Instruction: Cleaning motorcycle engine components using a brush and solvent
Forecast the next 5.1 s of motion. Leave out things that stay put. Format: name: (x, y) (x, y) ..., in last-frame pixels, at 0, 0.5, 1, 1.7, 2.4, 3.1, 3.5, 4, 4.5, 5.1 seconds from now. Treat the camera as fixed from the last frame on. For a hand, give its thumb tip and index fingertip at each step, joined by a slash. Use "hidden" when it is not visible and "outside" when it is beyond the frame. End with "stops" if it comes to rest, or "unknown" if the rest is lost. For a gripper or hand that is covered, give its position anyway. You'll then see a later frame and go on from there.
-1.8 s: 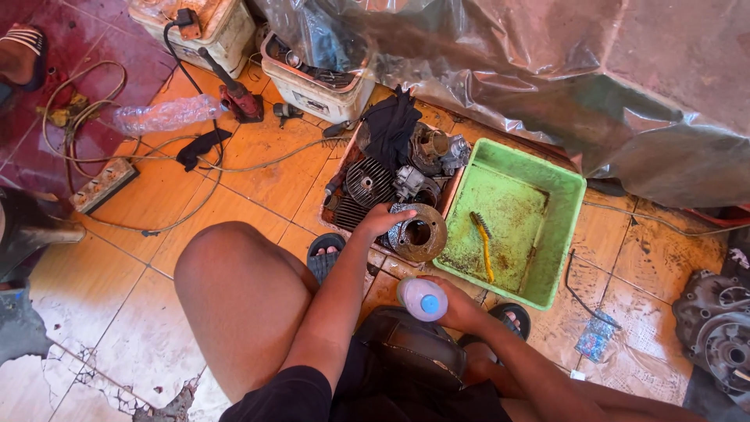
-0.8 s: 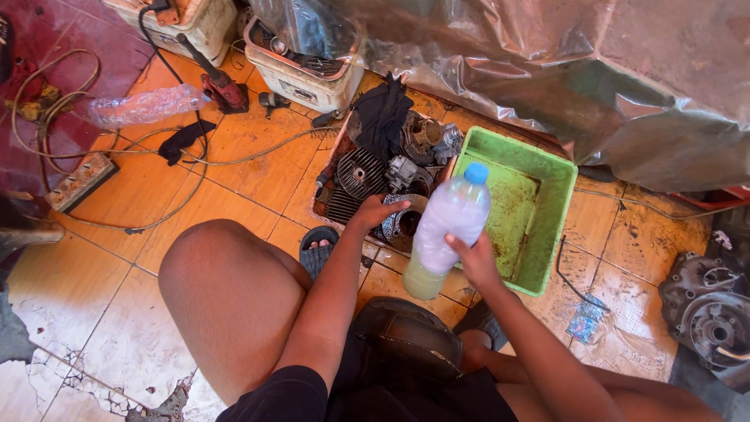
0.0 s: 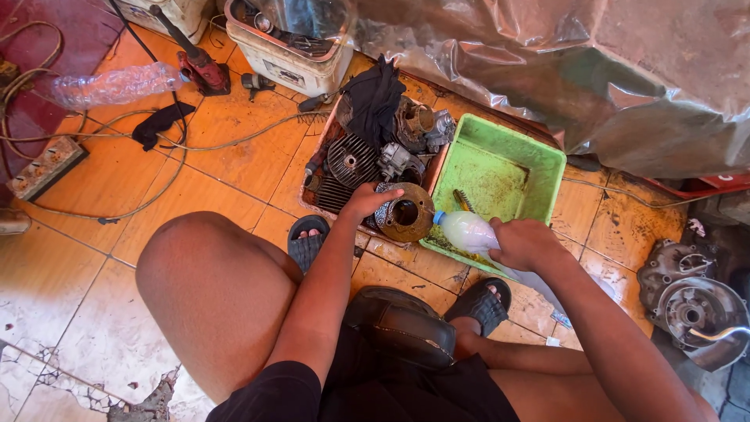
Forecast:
plastic solvent bottle with blue cap: (498, 247) (494, 259) (492, 261) (470, 260) (469, 260) (449, 245) (460, 237) (487, 245) (482, 270) (458, 273)
left hand: (399, 191)/(380, 188) (398, 192)/(379, 189) (397, 192)/(379, 190) (398, 192)/(379, 188) (396, 192)/(379, 189) (380, 178)/(380, 181) (389, 181)/(384, 182) (397, 189)/(378, 183) (396, 193)/(379, 182) (388, 187)/(383, 182)
right hand: (487, 253)/(498, 230) (483, 263)/(488, 243) (479, 265)/(484, 246) (454, 263)/(457, 244) (450, 264)/(454, 242) (428, 241)/(439, 224) (443, 229)/(458, 214) (471, 240)/(486, 227) (472, 271)/(482, 257) (453, 277)/(453, 253)

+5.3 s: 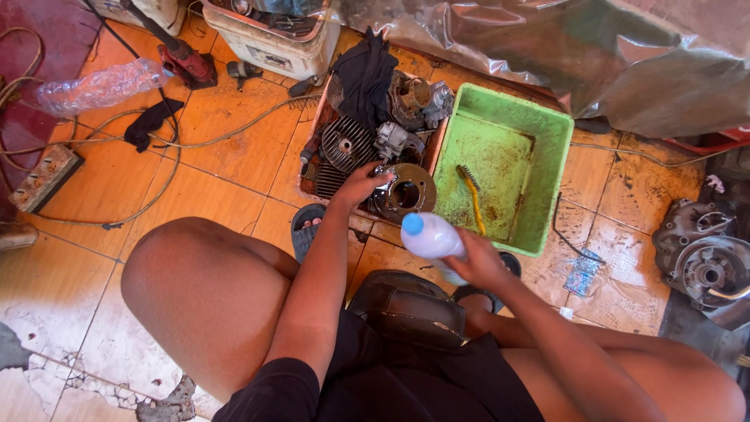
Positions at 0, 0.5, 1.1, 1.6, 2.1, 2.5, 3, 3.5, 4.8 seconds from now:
plastic solvent bottle with blue cap: (437, 244) (408, 259) stops
yellow wire brush: (473, 196) (473, 196) (476, 184) (477, 178) (442, 194) (437, 206) (442, 210) (432, 174) (416, 214)
left hand: (391, 177)/(378, 165) (396, 180)/(378, 166) (402, 176)/(378, 166) (398, 176)/(377, 165) (399, 173)/(379, 164) (399, 165)/(376, 163) (400, 167)/(379, 163) (367, 185)/(356, 185) (365, 184)/(365, 191)
right hand: (444, 260)/(449, 233) (417, 268)/(416, 240) (464, 215)/(480, 204) (474, 211)/(478, 213) (448, 228)/(446, 213) (447, 238)/(447, 260) (448, 240)/(448, 268) (445, 208)/(438, 185) (434, 244)/(424, 238)

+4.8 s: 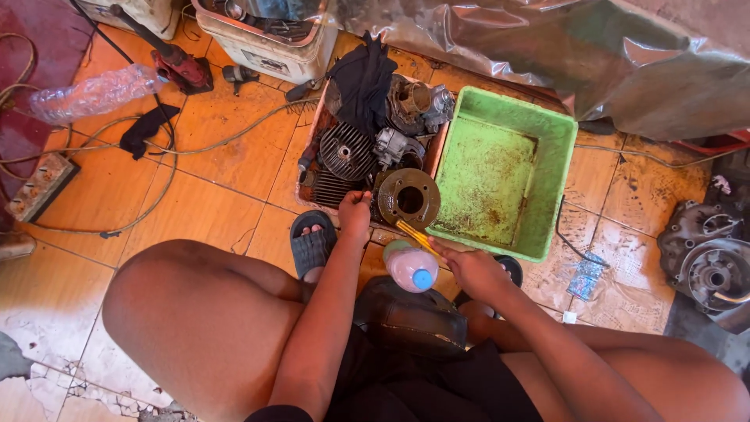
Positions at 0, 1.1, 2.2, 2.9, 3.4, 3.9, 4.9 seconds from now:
yellow wire brush: (420, 238) (427, 229) (414, 232) (410, 229) (413, 236) (403, 232) (384, 197)
left hand: (366, 190)/(366, 198) (369, 200)/(377, 214) (373, 190)/(364, 191) (369, 190)/(366, 186) (370, 191)/(364, 184) (366, 191)/(362, 183) (362, 195)/(365, 188)
right hand: (437, 255)/(426, 249) (448, 257)/(443, 252) (439, 257)/(426, 235) (436, 256)/(422, 236) (440, 259)/(426, 239) (432, 255)/(414, 237) (384, 222)/(381, 210)

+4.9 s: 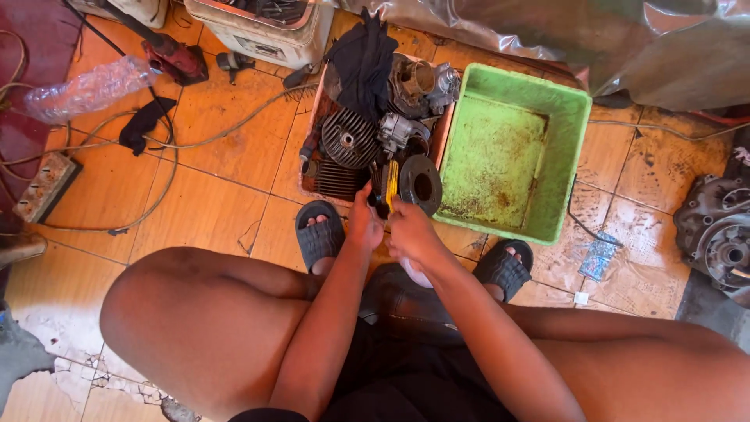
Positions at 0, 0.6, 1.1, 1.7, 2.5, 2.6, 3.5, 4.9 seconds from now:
yellow wire brush: (391, 188) (388, 180) (383, 193) (387, 178) (390, 165) (455, 144) (432, 183) (383, 202)
right hand: (392, 213)/(388, 200) (382, 204)/(377, 200) (376, 224)/(367, 222) (380, 199)/(369, 198) (395, 187)/(394, 179) (453, 179)/(449, 171) (438, 225)/(432, 221) (377, 239)/(373, 233)

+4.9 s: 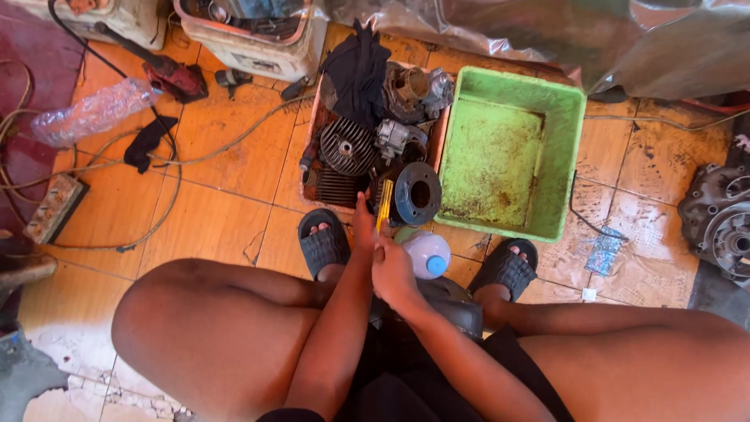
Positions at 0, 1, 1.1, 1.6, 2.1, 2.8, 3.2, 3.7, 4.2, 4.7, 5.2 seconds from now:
yellow wire brush: (384, 206) (387, 172) (386, 178) (380, 199) (380, 197) (382, 183) (390, 167) (482, 163) (438, 191) (422, 196) (433, 190)
left hand: (360, 187)/(363, 188) (376, 199)/(361, 190) (361, 183)/(370, 190) (363, 199)/(367, 195) (352, 192)/(366, 186) (349, 182)/(368, 175) (359, 187)/(369, 181) (380, 177)/(374, 174) (389, 165)/(373, 178) (363, 163)/(371, 169) (364, 170)/(370, 175)
right hand: (381, 244)/(376, 238) (385, 204)/(382, 193) (381, 215)/(372, 211) (373, 227)/(366, 224) (376, 232)/(364, 225) (370, 219)/(372, 205) (379, 197)/(379, 183) (483, 188)/(486, 169) (451, 219)/(449, 200) (436, 225)/(435, 213) (446, 216)/(443, 204)

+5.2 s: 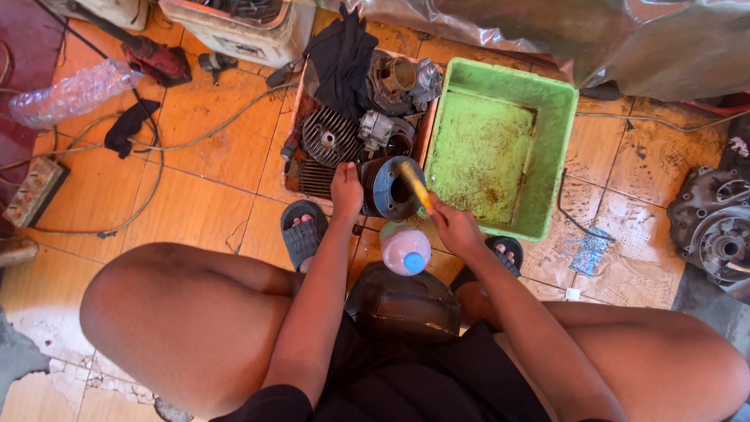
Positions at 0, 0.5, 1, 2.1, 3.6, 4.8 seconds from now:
finned engine cylinder block: (393, 188) (393, 187) (392, 187) (393, 187) (396, 179) (413, 188)
yellow wire brush: (417, 188) (408, 192) (438, 191) (437, 169) (450, 138) (394, 210)
left hand: (349, 164)/(356, 170) (352, 165)/(356, 173) (353, 165)/(358, 174) (359, 169)/(363, 162) (358, 166)/(358, 159) (392, 152)/(393, 151)
right hand: (429, 214)/(427, 202) (424, 217)/(423, 208) (447, 213)/(448, 202) (432, 195)/(439, 204) (425, 167)/(435, 177) (380, 248)/(393, 225)

